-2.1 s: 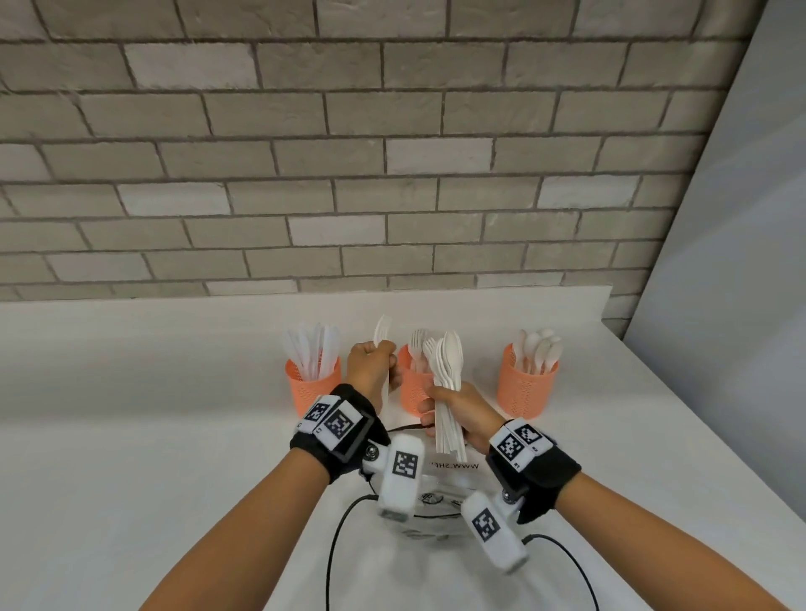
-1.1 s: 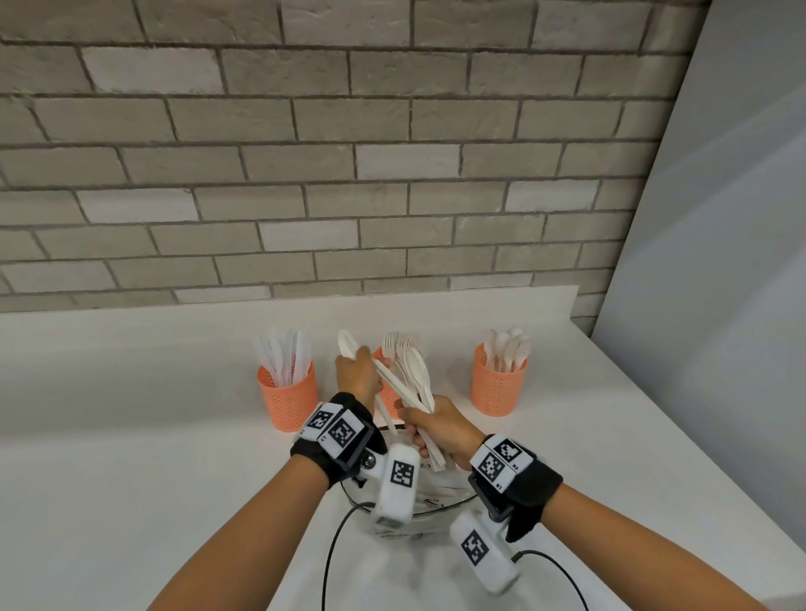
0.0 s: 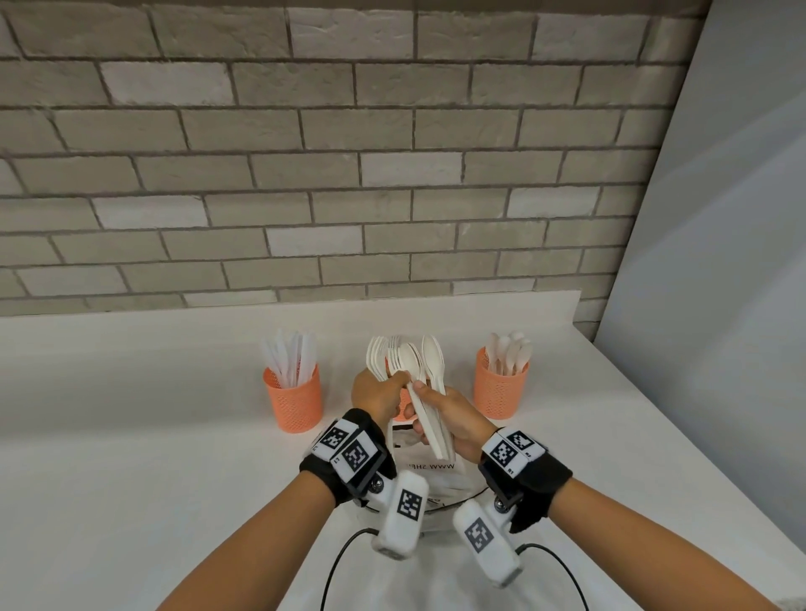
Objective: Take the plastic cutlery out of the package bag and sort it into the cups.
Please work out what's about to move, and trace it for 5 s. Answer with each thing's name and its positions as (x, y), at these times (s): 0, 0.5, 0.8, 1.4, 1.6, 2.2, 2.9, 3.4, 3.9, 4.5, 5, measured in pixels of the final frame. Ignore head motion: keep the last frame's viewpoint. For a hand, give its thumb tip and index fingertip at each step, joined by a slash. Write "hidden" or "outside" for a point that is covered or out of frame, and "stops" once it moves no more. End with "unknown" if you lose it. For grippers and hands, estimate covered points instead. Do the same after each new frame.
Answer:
bunch of white plastic spoons: (428, 393) (439, 394) (483, 391) (514, 373) (517, 372) (507, 367) (537, 318) hidden hidden hidden hidden
bunch of white plastic forks: (379, 368) (379, 373) (400, 391) (381, 309) (401, 346) (423, 355) hidden hidden hidden hidden hidden
left hand: (403, 375)/(406, 384) (396, 374)/(398, 389) (418, 398)/(418, 397) (393, 306)/(398, 298) (407, 331)/(408, 320) (413, 345)/(410, 334) (379, 368)/(399, 370) unknown
right hand: (413, 377)/(402, 396) (417, 378)/(410, 379) (453, 378)/(459, 387) (491, 364)/(491, 373) (494, 378)/(495, 385) (482, 367)/(488, 384) (512, 306)/(519, 324) unknown

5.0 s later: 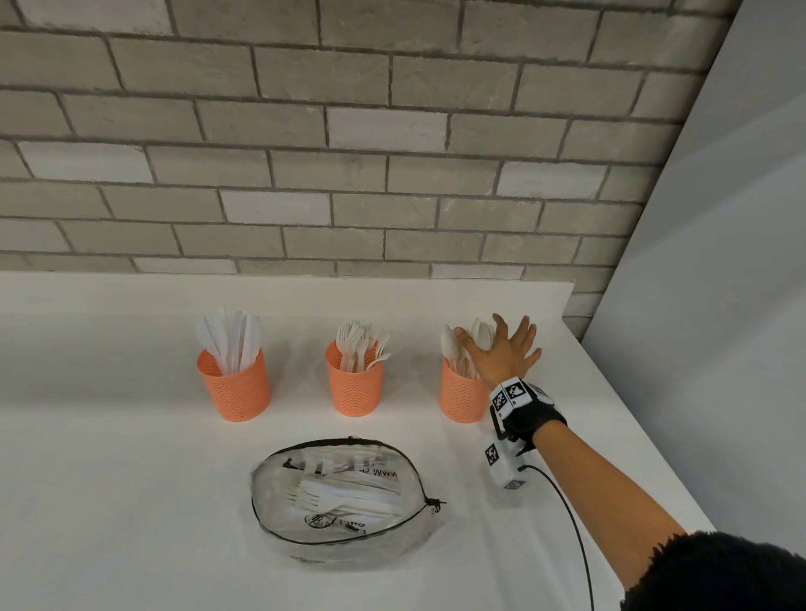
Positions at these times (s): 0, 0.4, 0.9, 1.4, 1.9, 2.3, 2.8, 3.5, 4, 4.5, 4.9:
bunch of mixed white plastic cutlery: hidden hidden hidden hidden hidden hidden hidden hidden (339, 475) (331, 469) (325, 465)

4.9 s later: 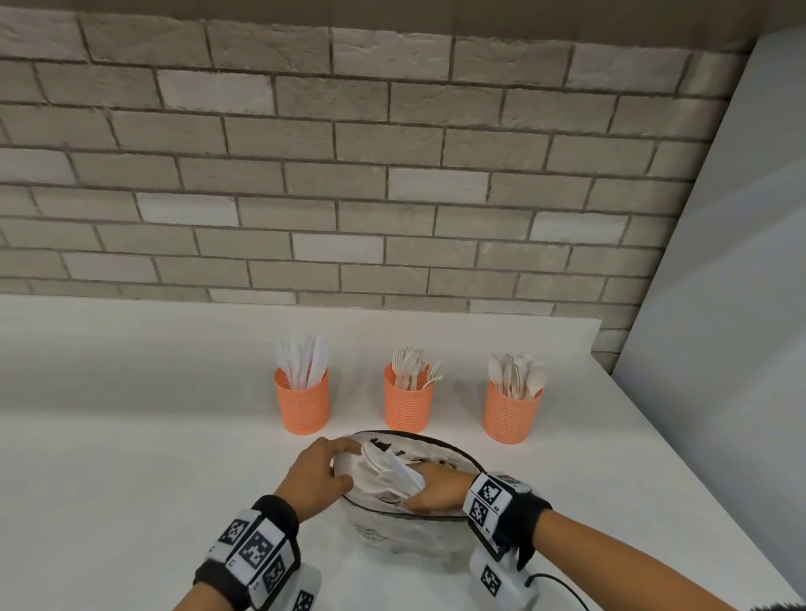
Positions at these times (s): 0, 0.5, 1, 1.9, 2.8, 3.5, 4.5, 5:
clear plastic bag with black rim: (403, 494) (402, 494) (405, 505) hidden (411, 516) stops
bunch of mixed white plastic cutlery: (390, 471) (386, 467) (431, 396) (437, 368) (432, 367) (448, 377) (442, 387) (457, 396)
few white plastic knives: hidden hidden hidden hidden hidden (363, 337) (387, 349) (310, 384)
left hand: (346, 479)/(363, 452) (330, 449)/(353, 450) (333, 449)/(354, 455) (426, 418)/(449, 414) (422, 360)/(419, 372) (387, 346)/(383, 350) (404, 350)/(422, 366) (338, 362)/(336, 378)
right hand: (399, 504)/(394, 481) (385, 492)/(381, 467) (401, 390)/(406, 398) (405, 378)/(413, 370) (434, 392)/(443, 375) (453, 403)/(460, 390) (447, 412)/(452, 400) (441, 373)/(433, 390)

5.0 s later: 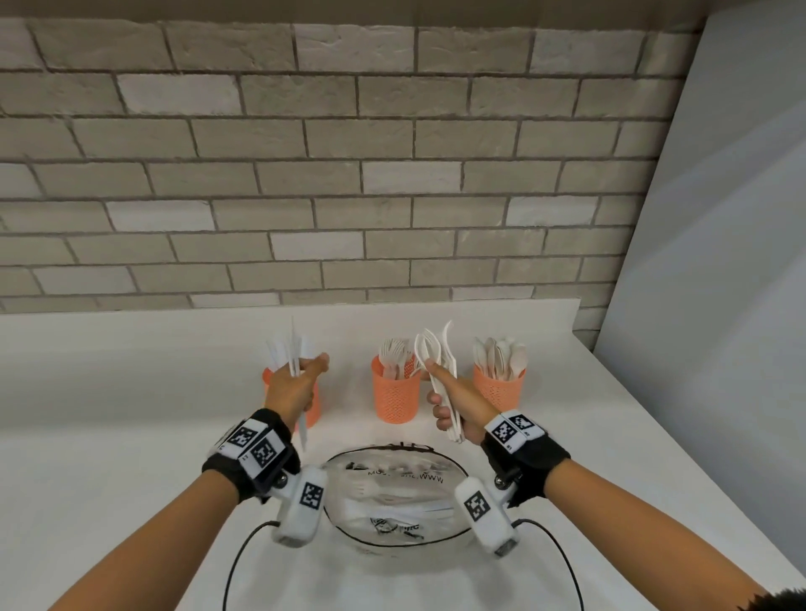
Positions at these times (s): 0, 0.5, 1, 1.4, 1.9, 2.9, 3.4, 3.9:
bunch of mixed white plastic cutlery: (442, 380) (413, 382) (413, 377) (401, 374) (400, 387) (409, 387) (414, 387) (418, 381)
few white plastic knives: (297, 380) (249, 315) (296, 356) hidden hidden hidden hidden hidden
bunch of white plastic forks: hidden hidden hidden hidden hidden hidden (376, 363) (371, 382)
left hand: (324, 357)/(323, 372) (258, 294)/(268, 321) (280, 329)/(291, 339) (363, 331)/(361, 348) (377, 351)/(382, 377) (403, 369)/(391, 382) (384, 372)/(398, 377) (363, 379)/(383, 378)
right hand: (425, 360)/(419, 377) (403, 358)/(392, 381) (407, 350)/(392, 372) (383, 365)/(376, 366) (381, 381)/(369, 388) (389, 381)/(387, 390) (400, 378)/(384, 387) (403, 382)/(391, 373)

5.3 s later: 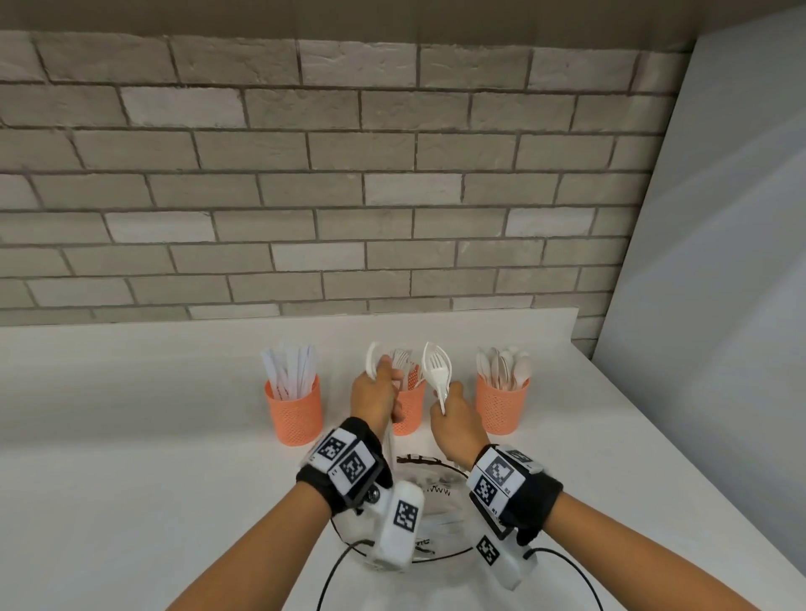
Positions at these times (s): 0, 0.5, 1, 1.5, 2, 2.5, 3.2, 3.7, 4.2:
bunch of mixed white plastic cutlery: (438, 380) (434, 389) (431, 385) (416, 385) (433, 390) (429, 377) (436, 378) (439, 389) (519, 358)
bunch of white plastic forks: (379, 388) (395, 382) (362, 378) (397, 395) (392, 392) (404, 399) (386, 401) (409, 400) (373, 370)
left hand: (387, 354)/(404, 375) (410, 371)/(420, 376) (387, 353)/(382, 369) (426, 370)/(418, 381) (420, 363)/(415, 381) (424, 374)/(419, 381) (414, 368)/(413, 382) (430, 382)/(434, 395) (395, 357)/(396, 350)
right hand: (434, 400)/(437, 397) (420, 407)/(433, 402) (440, 396)/(431, 412) (421, 402)/(415, 374) (426, 389)/(415, 408) (428, 383)/(424, 402) (439, 383)/(427, 396) (442, 383)/(428, 397) (505, 365)/(506, 353)

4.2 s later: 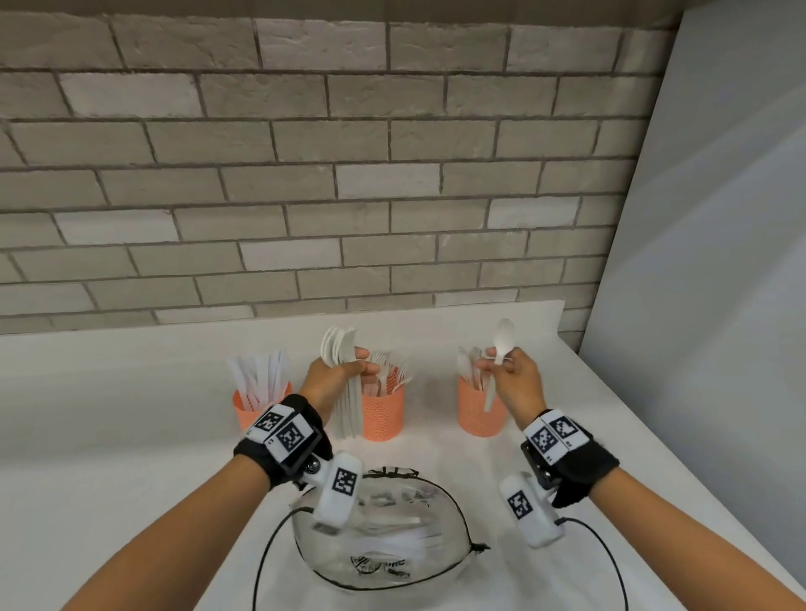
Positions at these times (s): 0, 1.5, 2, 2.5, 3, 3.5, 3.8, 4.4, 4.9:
clear plastic bag with black rim: (384, 532) (384, 532) (384, 532) (384, 532) (384, 532) (374, 535) (371, 544) (364, 535) (366, 531)
bunch of white plastic forks: (344, 378) (390, 370) hidden hidden hidden hidden hidden hidden hidden
handful of white plastic cutlery: hidden hidden hidden hidden hidden (352, 524) (351, 531) (349, 512) (350, 498)
left hand: (367, 363)/(368, 356) (385, 366)/(387, 347) (414, 359)/(386, 337) (395, 341)/(378, 321) (346, 448)/(347, 452) (322, 563)/(331, 503) (316, 563)/(329, 499) (310, 531)/(316, 486) (297, 504)/(307, 480)
right hand: (485, 367)/(485, 355) (500, 370)/(495, 358) (482, 360)/(481, 336) (451, 367)/(445, 354) (383, 538)/(387, 547) (367, 546)/(374, 505) (368, 554)/(375, 513) (370, 530)/(373, 500) (357, 534)/(356, 521)

